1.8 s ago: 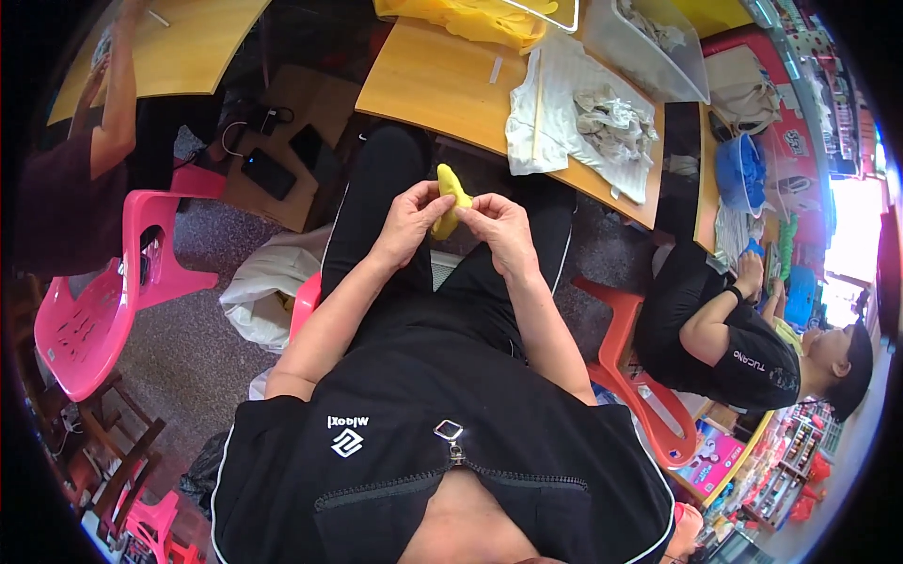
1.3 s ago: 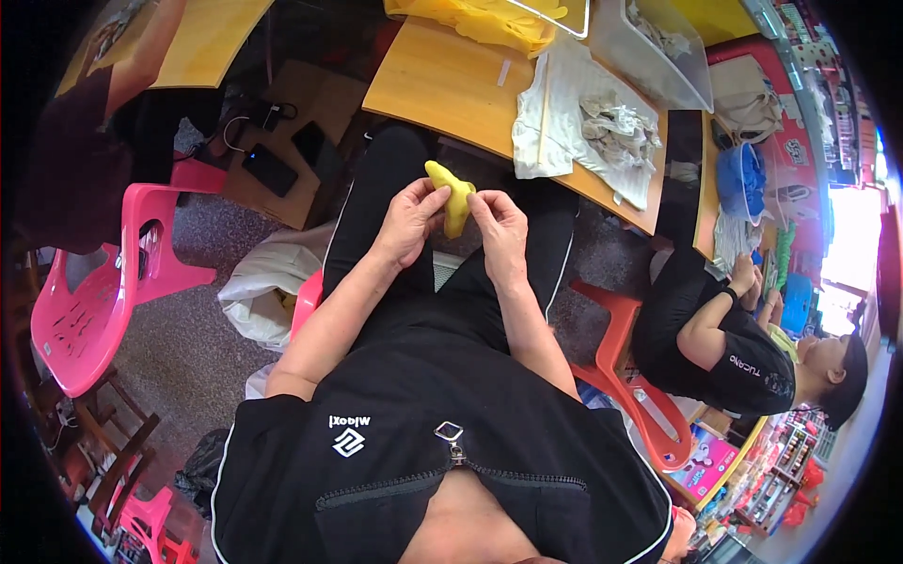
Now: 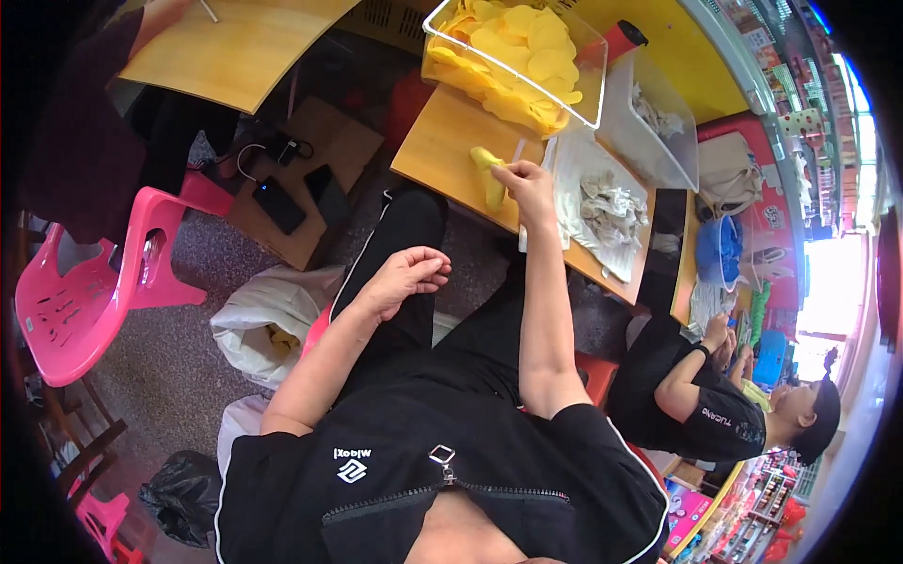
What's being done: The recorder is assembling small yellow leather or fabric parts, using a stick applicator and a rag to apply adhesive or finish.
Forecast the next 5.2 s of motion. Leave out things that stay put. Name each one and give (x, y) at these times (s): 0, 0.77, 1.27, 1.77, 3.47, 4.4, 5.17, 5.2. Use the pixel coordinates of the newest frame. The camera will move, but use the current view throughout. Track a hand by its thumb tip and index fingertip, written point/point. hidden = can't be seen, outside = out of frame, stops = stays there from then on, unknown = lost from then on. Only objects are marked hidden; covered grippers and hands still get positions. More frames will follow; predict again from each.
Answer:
yellow fabric piece: (490, 175) (484, 169) (443, 209) (497, 164) hidden hidden hidden hidden
yellow fabric piece: hidden hidden hidden hidden hidden hidden (558, 129) (558, 149)
left hand: (438, 259)/(446, 264) (440, 250)/(441, 239) (446, 210)/(448, 198) (421, 226)/(432, 220) (279, 328)/(274, 322) (274, 339)/(274, 316) (493, 210)/(491, 198) (522, 198)/(517, 182)
right hand: (505, 168)/(510, 178) (491, 166)/(494, 174) (471, 217)/(472, 196) (511, 161)/(511, 167) (522, 289)/(516, 280) (556, 67)/(550, 51) (574, 121)/(577, 126) (565, 149)/(568, 156)

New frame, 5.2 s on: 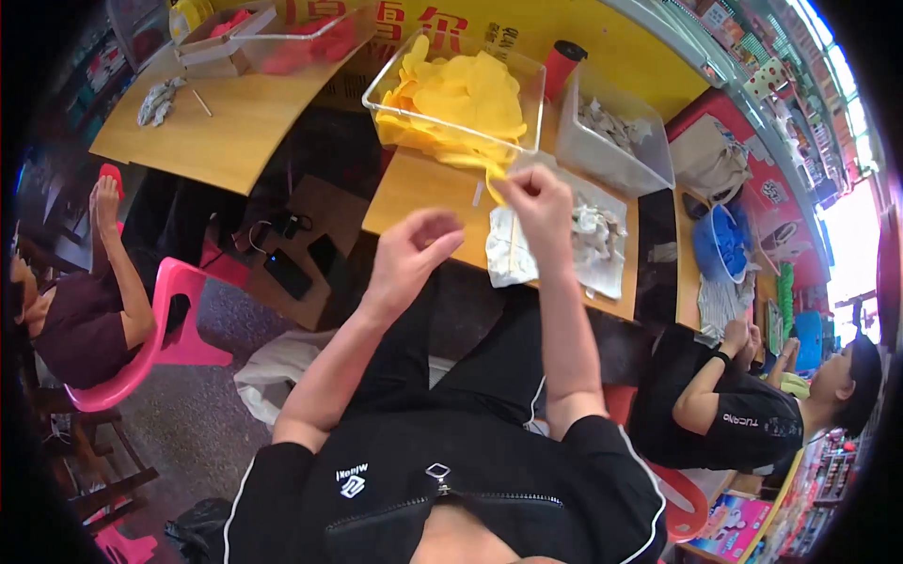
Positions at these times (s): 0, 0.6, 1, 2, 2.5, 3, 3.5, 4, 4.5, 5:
yellow fabric piece: (495, 183) (480, 260) (464, 266) (456, 316) (453, 326) (450, 326) (476, 342) (457, 331) stops
left hand: (457, 234)/(455, 221) (471, 265)/(474, 262) (457, 267)/(460, 261) (453, 309)/(461, 302) (451, 321)/(458, 318) (445, 318)/(450, 316) (472, 348)/(479, 349) (454, 328)/(461, 327) (437, 319)/(439, 314) (454, 332)/(453, 320)
right hand: (500, 182)/(507, 187) (482, 279)/(490, 276) (466, 284)/(472, 279) (443, 337)/(447, 339) (450, 349)/(453, 347) (446, 351)/(454, 350) (485, 334)/(487, 333) (471, 344)/(473, 335) (469, 337)/(466, 336) (473, 334)/(471, 333)

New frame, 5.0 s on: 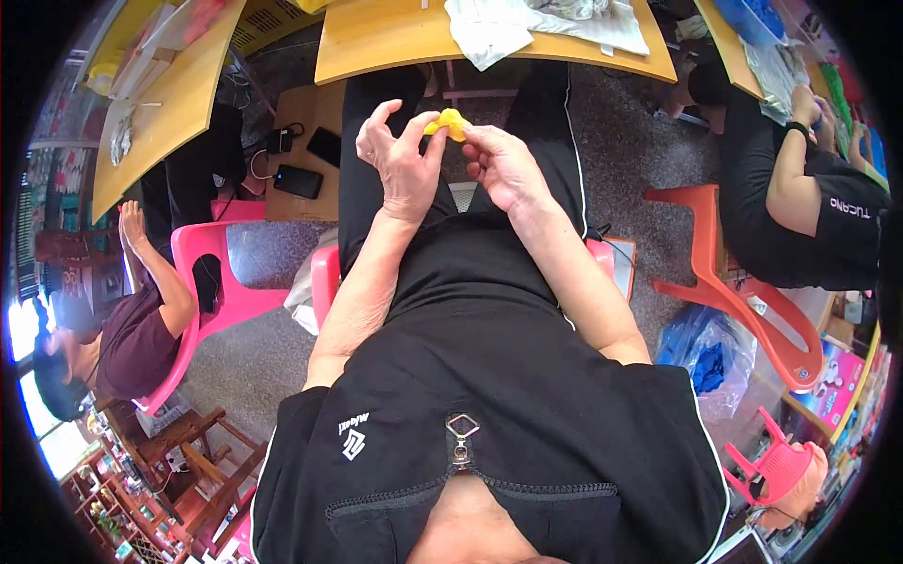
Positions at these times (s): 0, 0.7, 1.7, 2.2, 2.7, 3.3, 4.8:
yellow fabric piece: (447, 124) (448, 132) (447, 138) (433, 139) (438, 142) (431, 131) (433, 131)
left hand: (445, 133)/(434, 118) (434, 128)/(442, 126) (450, 143)/(453, 135) (440, 135)/(441, 121) (446, 141)/(447, 122) (439, 132)/(442, 119) (408, 119)/(422, 114)
right hand: (470, 127)/(469, 129) (447, 139)/(448, 140) (448, 144)/(450, 145) (427, 169)/(432, 161) (430, 169)/(436, 162) (449, 143)/(448, 133) (465, 131)/(465, 130)

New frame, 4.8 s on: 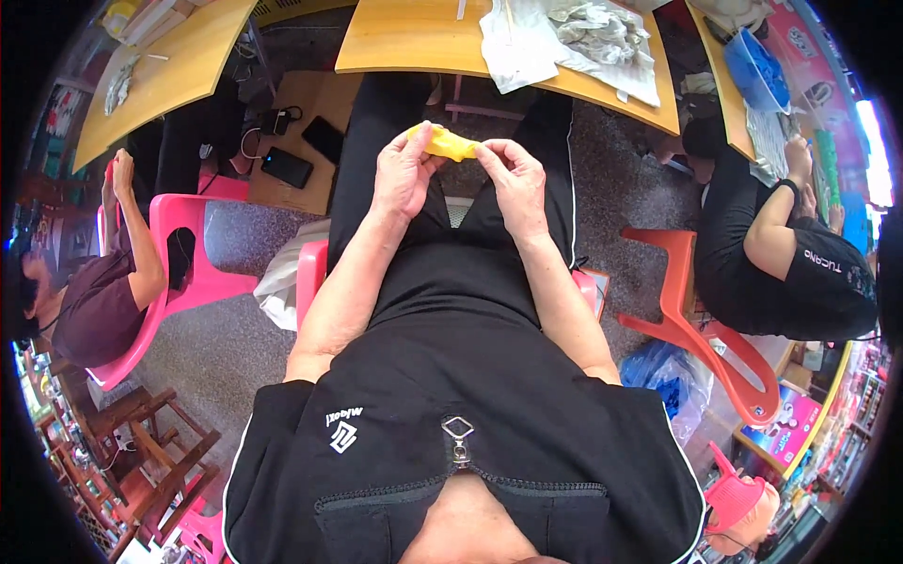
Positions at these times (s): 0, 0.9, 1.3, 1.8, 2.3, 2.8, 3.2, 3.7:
yellow fabric piece: (447, 144) (476, 131) (433, 122) (403, 120) (402, 120) (408, 120) (415, 121) (423, 122)
wooden stick: (511, 20) (511, 20) (512, 17) (487, 83) (471, 139) (466, 148) (463, 153) (450, 161)
left hand: (426, 127)/(439, 125) (425, 115)/(429, 90) (417, 114)/(423, 113) (380, 111)/(394, 106) (378, 110)/(393, 104) (396, 110)/(409, 107) (405, 111)/(418, 109) (409, 108)/(428, 116)
right hand: (480, 149)/(479, 149) (498, 142)/(490, 139) (518, 38)/(530, 38) (522, 115)/(511, 111) (531, 182)/(524, 169) (526, 183)/(520, 168) (524, 182)/(517, 170) (482, 178)/(468, 185)

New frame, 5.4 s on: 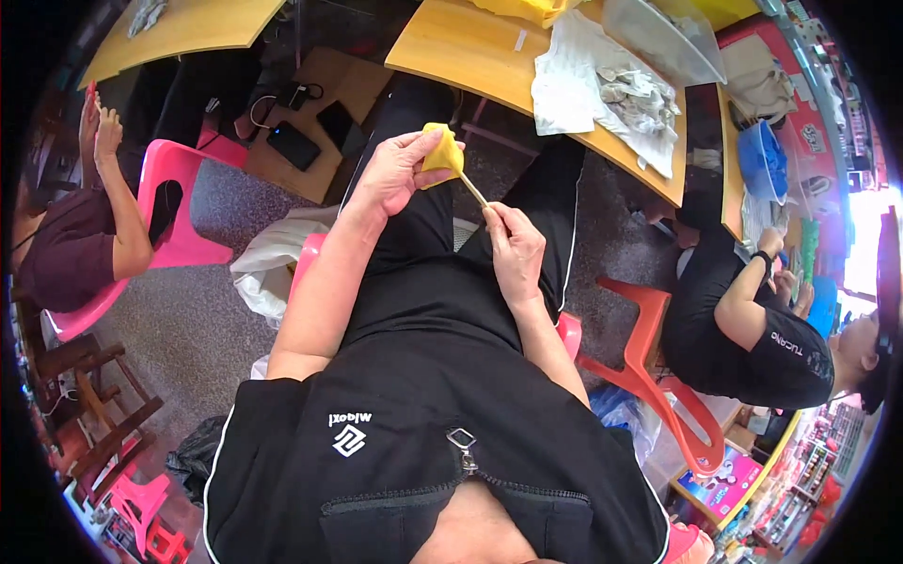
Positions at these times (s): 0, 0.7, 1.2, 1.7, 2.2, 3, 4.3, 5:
yellow fabric piece: (443, 152) (453, 161) (461, 162) (456, 160) (454, 159) (447, 163) (458, 155) (465, 148)
left hand: (437, 130)/(452, 138) (437, 139)/(451, 145) (440, 134)/(461, 138) (450, 151)/(458, 157) (443, 146)/(455, 150) (436, 137)/(447, 138) (437, 144)/(434, 136) (441, 175)/(443, 156)
right hand: (490, 211)/(490, 206) (475, 210)/(464, 216) (481, 214)/(467, 224) (477, 211)/(466, 218) (476, 211)/(465, 218) (479, 218)/(464, 225) (485, 218)/(482, 216) (494, 209)/(483, 200)

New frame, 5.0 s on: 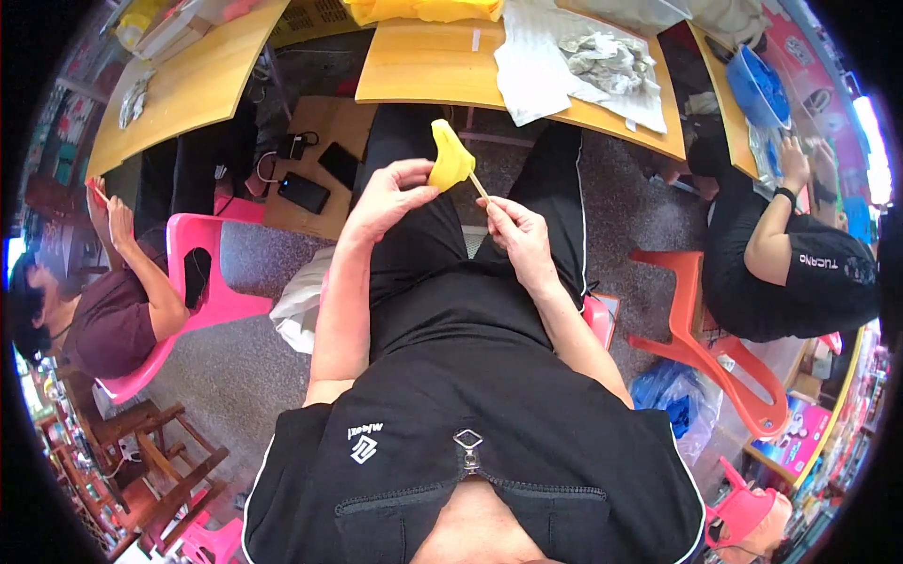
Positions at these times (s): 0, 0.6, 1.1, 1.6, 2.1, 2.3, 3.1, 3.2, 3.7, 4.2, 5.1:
yellow fabric piece: (450, 158) (443, 172) (435, 166) (447, 166) (446, 173) (440, 176) (445, 168) (446, 162) (448, 171) (445, 177) (426, 177)
wooden stick: (478, 186) (468, 199) (466, 194) (475, 195) (477, 196) (474, 198) (471, 197) (472, 192) (476, 197) (477, 201) (541, 79)
left hand: (433, 189)/(433, 170) (429, 144)/(443, 138) (413, 140)/(434, 141) (427, 144)/(444, 143) (442, 155)/(452, 159) (435, 157)/(445, 162) (421, 147)/(440, 142) (417, 142)/(437, 137) (438, 152)/(452, 156) (441, 165)/(452, 170) (415, 164)/(430, 169)
right hand: (491, 209)/(480, 203) (483, 217)/(470, 214) (483, 214)/(471, 220) (490, 211)/(478, 226) (490, 214)/(480, 222) (491, 213)/(483, 218) (486, 211)/(477, 230) (489, 210)/(480, 231) (490, 209)/(481, 228) (490, 210)/(481, 226) (547, 69)/(543, 71)

